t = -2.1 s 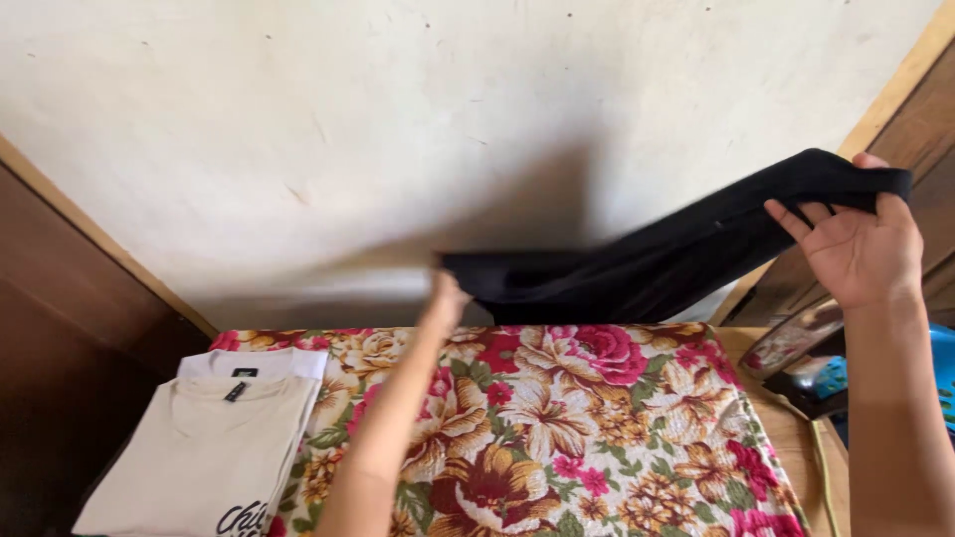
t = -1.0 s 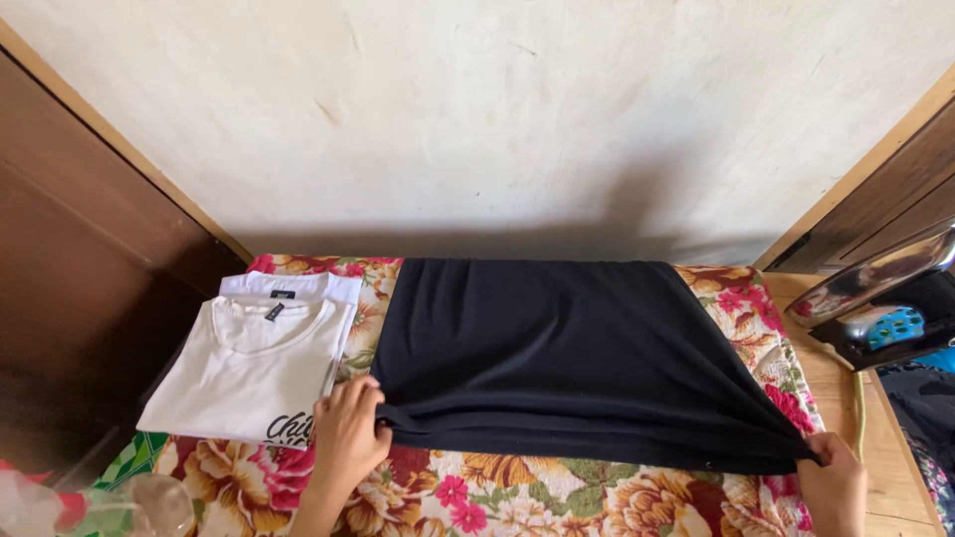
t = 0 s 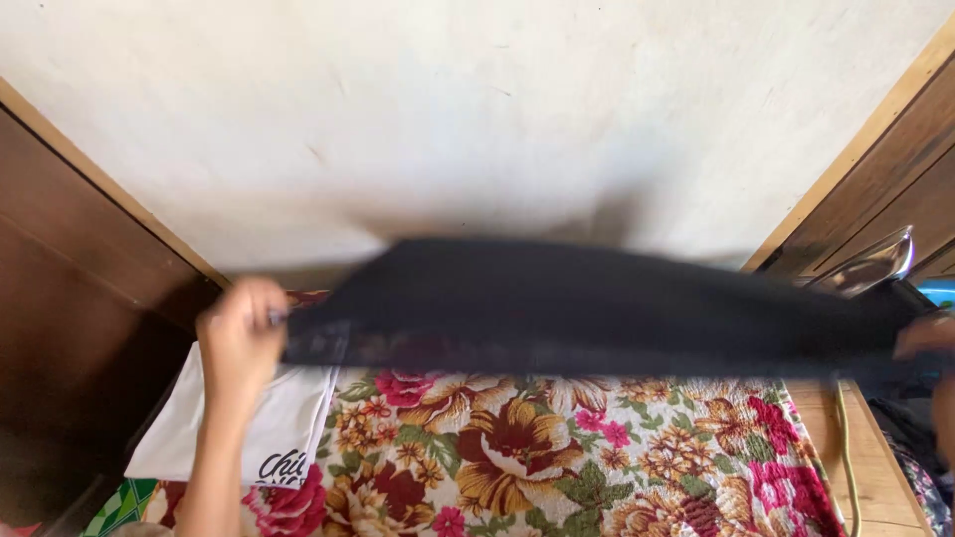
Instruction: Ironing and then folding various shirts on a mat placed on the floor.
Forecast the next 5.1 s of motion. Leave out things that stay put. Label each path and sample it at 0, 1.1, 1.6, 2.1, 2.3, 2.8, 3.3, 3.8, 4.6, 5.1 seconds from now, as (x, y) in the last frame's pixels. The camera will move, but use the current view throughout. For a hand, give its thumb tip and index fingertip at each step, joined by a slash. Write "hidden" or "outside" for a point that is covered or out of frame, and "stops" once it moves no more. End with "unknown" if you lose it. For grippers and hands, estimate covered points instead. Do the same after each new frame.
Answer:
black printed T-shirt: (575, 306) (577, 402) (562, 373) stops
black and chrome clothes iron: (873, 276) (855, 314) (664, 368) (655, 333) (648, 311) (690, 368) (714, 391) (680, 313) (610, 301) (587, 454)
left hand: (278, 328)/(279, 306) (503, 518)/(503, 491) (628, 459)/(611, 419) (644, 486)/(637, 434) (647, 489)/(641, 434) (646, 489)/(630, 429) (643, 491)/(641, 439) (654, 507)/(643, 445) (573, 528)/(577, 500) (406, 388)/(381, 383)
right hand: (917, 393)/(898, 411) (886, 285)/(886, 302) (674, 341)/(678, 368) (668, 309)/(666, 327) (659, 281)/(651, 296) (695, 344)/(697, 369) (724, 369)/(724, 398) (678, 269)/(664, 284) (623, 251)/(603, 268) (614, 416)/(584, 438)

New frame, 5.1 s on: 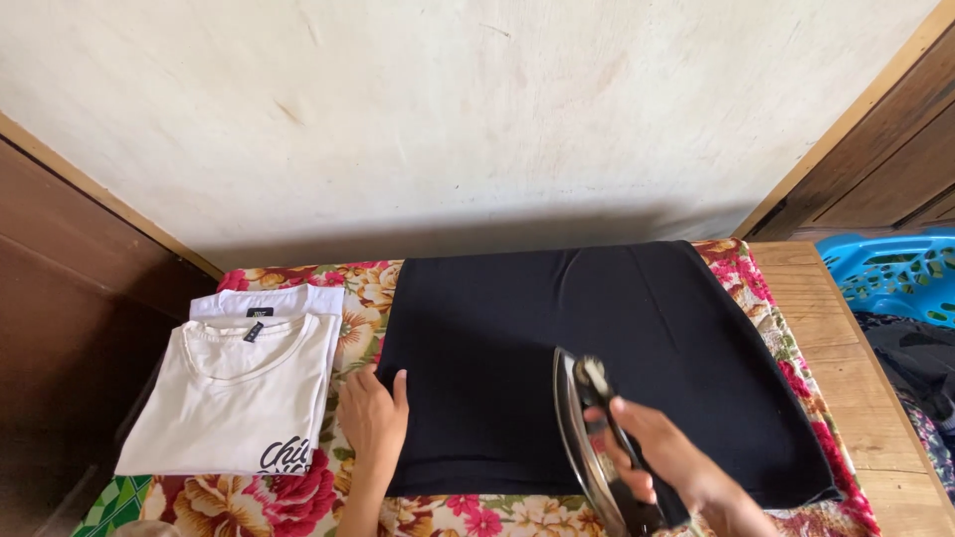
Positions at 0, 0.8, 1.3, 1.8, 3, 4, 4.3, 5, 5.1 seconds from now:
black and chrome clothes iron: (609, 447) (552, 321) (502, 441) (596, 428) (449, 292) (661, 337) (766, 373) (907, 312) (909, 326)
left hand: (399, 371)/(372, 367) (405, 399)/(391, 410) (386, 411)/(384, 411) (389, 417)/(368, 414) (439, 419)/(405, 377) (425, 416)/(394, 375) (417, 413)/(387, 380) (369, 431)/(346, 426) (367, 434)/(360, 428)
right hand: (621, 390)/(590, 413) (546, 266)/(535, 288) (476, 430)/(487, 454) (588, 410)/(591, 428) (464, 273)/(455, 258) (676, 306)/(696, 297) (777, 344)/(802, 329) (903, 322)/(912, 326) (904, 336)/(913, 334)

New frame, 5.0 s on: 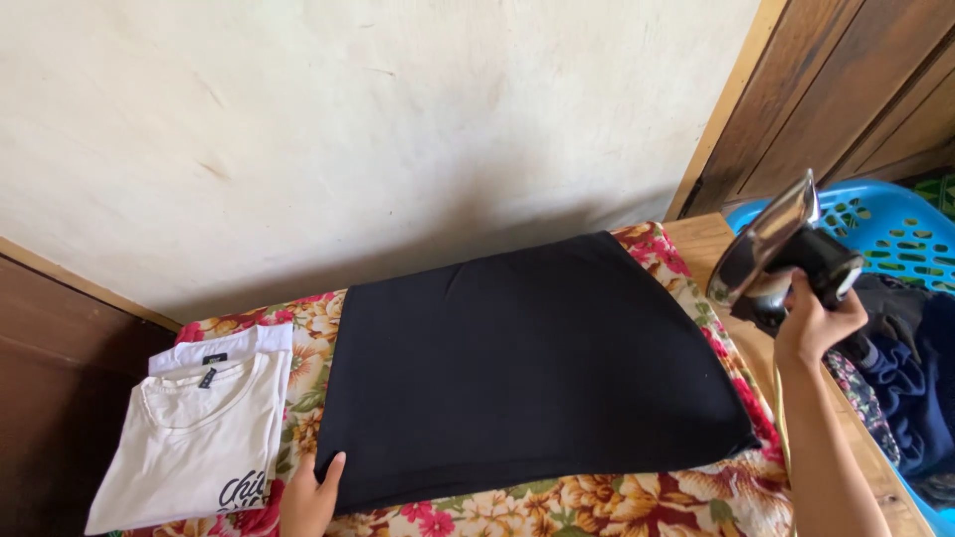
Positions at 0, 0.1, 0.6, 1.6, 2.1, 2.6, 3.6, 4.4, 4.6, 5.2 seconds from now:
black printed T-shirt: (515, 373) (515, 373) (517, 352) (505, 299) (495, 254) (523, 428) (465, 352) (513, 395) (503, 394) (520, 408)
black and chrome clothes iron: (783, 261) (789, 273) (781, 284) stops
left hand: (339, 455)/(318, 455) (336, 458)/(331, 454) (330, 414)/(346, 395) (349, 274)/(371, 276) (130, 346)/(137, 297) outside (196, 275)/(189, 289) (492, 486)/(477, 459) (508, 476)/(498, 470) (550, 524)/(543, 513)
right hand: (798, 271)/(806, 274) (802, 284)/(808, 281) (696, 372)/(741, 344) (663, 229)/(638, 221) (823, 225)/(734, 176) (767, 457)/(749, 443) (658, 210)/(661, 201) (668, 391)/(693, 398) (667, 417)/(682, 420) (765, 438)/(771, 439)

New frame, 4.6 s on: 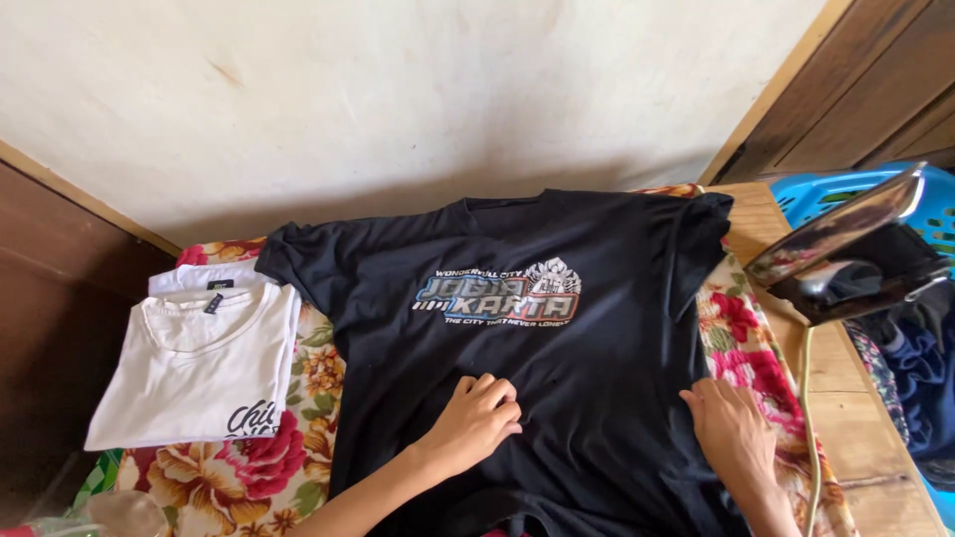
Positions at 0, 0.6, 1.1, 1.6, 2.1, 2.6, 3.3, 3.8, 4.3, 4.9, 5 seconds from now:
black printed T-shirt: (522, 351) (539, 367) (532, 375) (520, 356) (520, 356) (520, 356) (539, 352) (517, 334) (511, 337) (519, 350) (523, 349)
black and chrome clothes iron: (851, 257) (851, 257) (851, 257) (720, 361) (631, 287) (640, 298) (658, 310) (502, 258) (378, 257) (564, 236) (601, 242)
left hand: (520, 433)/(511, 426) (562, 485)/(555, 473) (593, 505)/(572, 492) (582, 437)/(584, 421) (588, 430)/(581, 383) (469, 321)/(456, 322) (334, 330)/(332, 342) (333, 328)/(322, 305) stops
right hand: (688, 394)/(702, 398) (784, 426)/(787, 427) (805, 343)/(860, 337) (748, 341)/(752, 352) (632, 258)/(644, 265) (644, 269)/(656, 279) (680, 303)/(686, 298) (506, 263)/(522, 239) (358, 251)/(383, 230) (565, 219)/(598, 218) (608, 220)/(639, 223)

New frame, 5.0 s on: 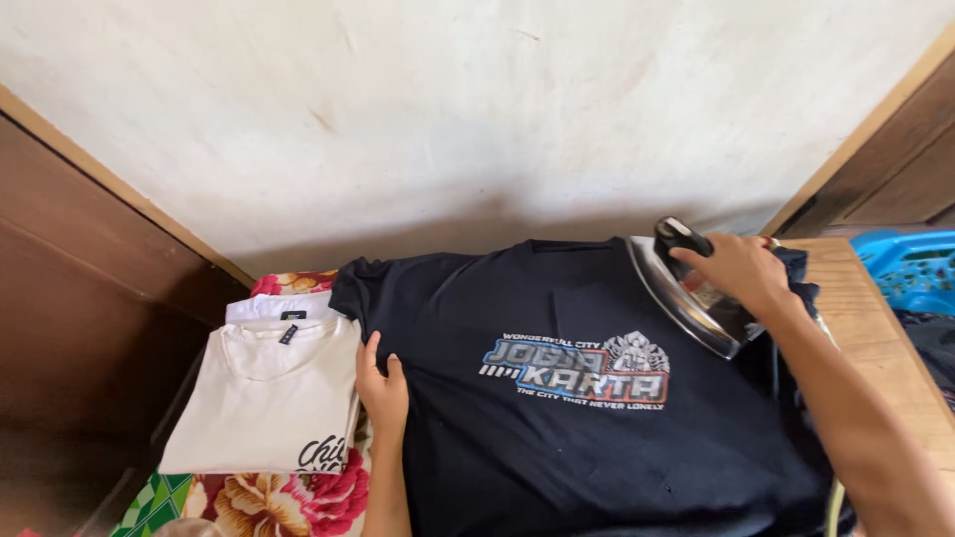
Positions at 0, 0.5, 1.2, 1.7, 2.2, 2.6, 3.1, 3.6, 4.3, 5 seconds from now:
black printed T-shirt: (589, 388) (576, 403) (688, 427) (693, 429) (680, 420) (684, 415) (692, 422) (767, 425) (572, 409) (577, 422)
black and chrome clothes iron: (691, 289) outside outside stops
left hand: (392, 357)/(377, 333) (381, 350)/(368, 331) (659, 389)/(658, 356) (592, 496)/(586, 475) (582, 499)/(576, 474) (566, 485)/(562, 476) (554, 517)/(545, 490) (473, 474)/(464, 461) (333, 452)/(337, 423) (269, 440)/(295, 426)
right hand: (673, 257)/(703, 261) (950, 319)/outside (915, 409)/outside (730, 420)/(735, 404) (747, 415)/(747, 400) (735, 429)/(728, 412) (804, 403)/(804, 398) unknown

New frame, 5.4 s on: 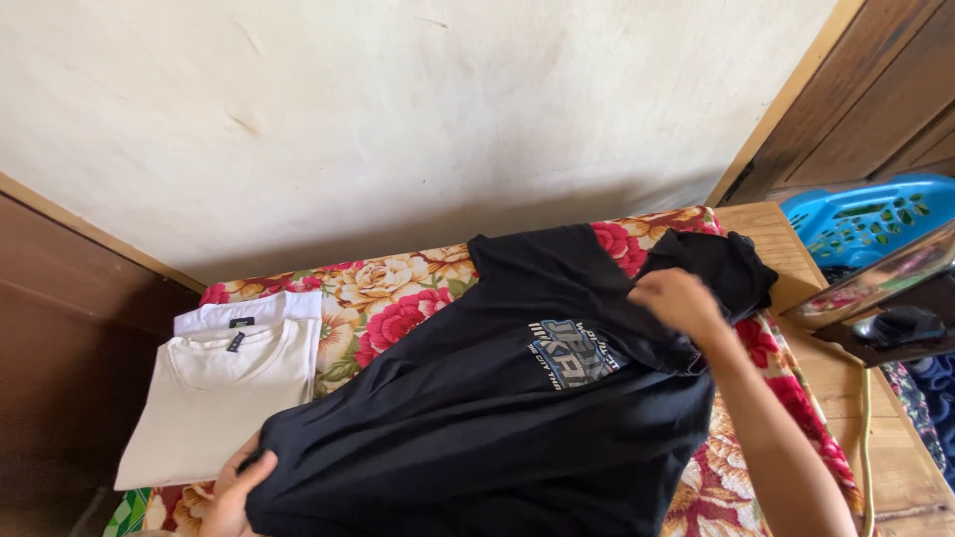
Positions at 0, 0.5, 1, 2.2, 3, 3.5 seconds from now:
black printed T-shirt: (522, 395) (537, 347) (564, 382) (534, 391) (489, 377) (479, 304)
left hand: (260, 457)/(267, 430) (210, 246)/(218, 236) (368, 323)/(354, 325) (260, 315)/(263, 321) (249, 335)/(255, 330) (103, 255)/(102, 238)
right hand: (640, 288)/(646, 285) (944, 234)/(933, 243) (808, 299)/(805, 295) (920, 373)/(924, 364) (807, 286)/(809, 275) outside

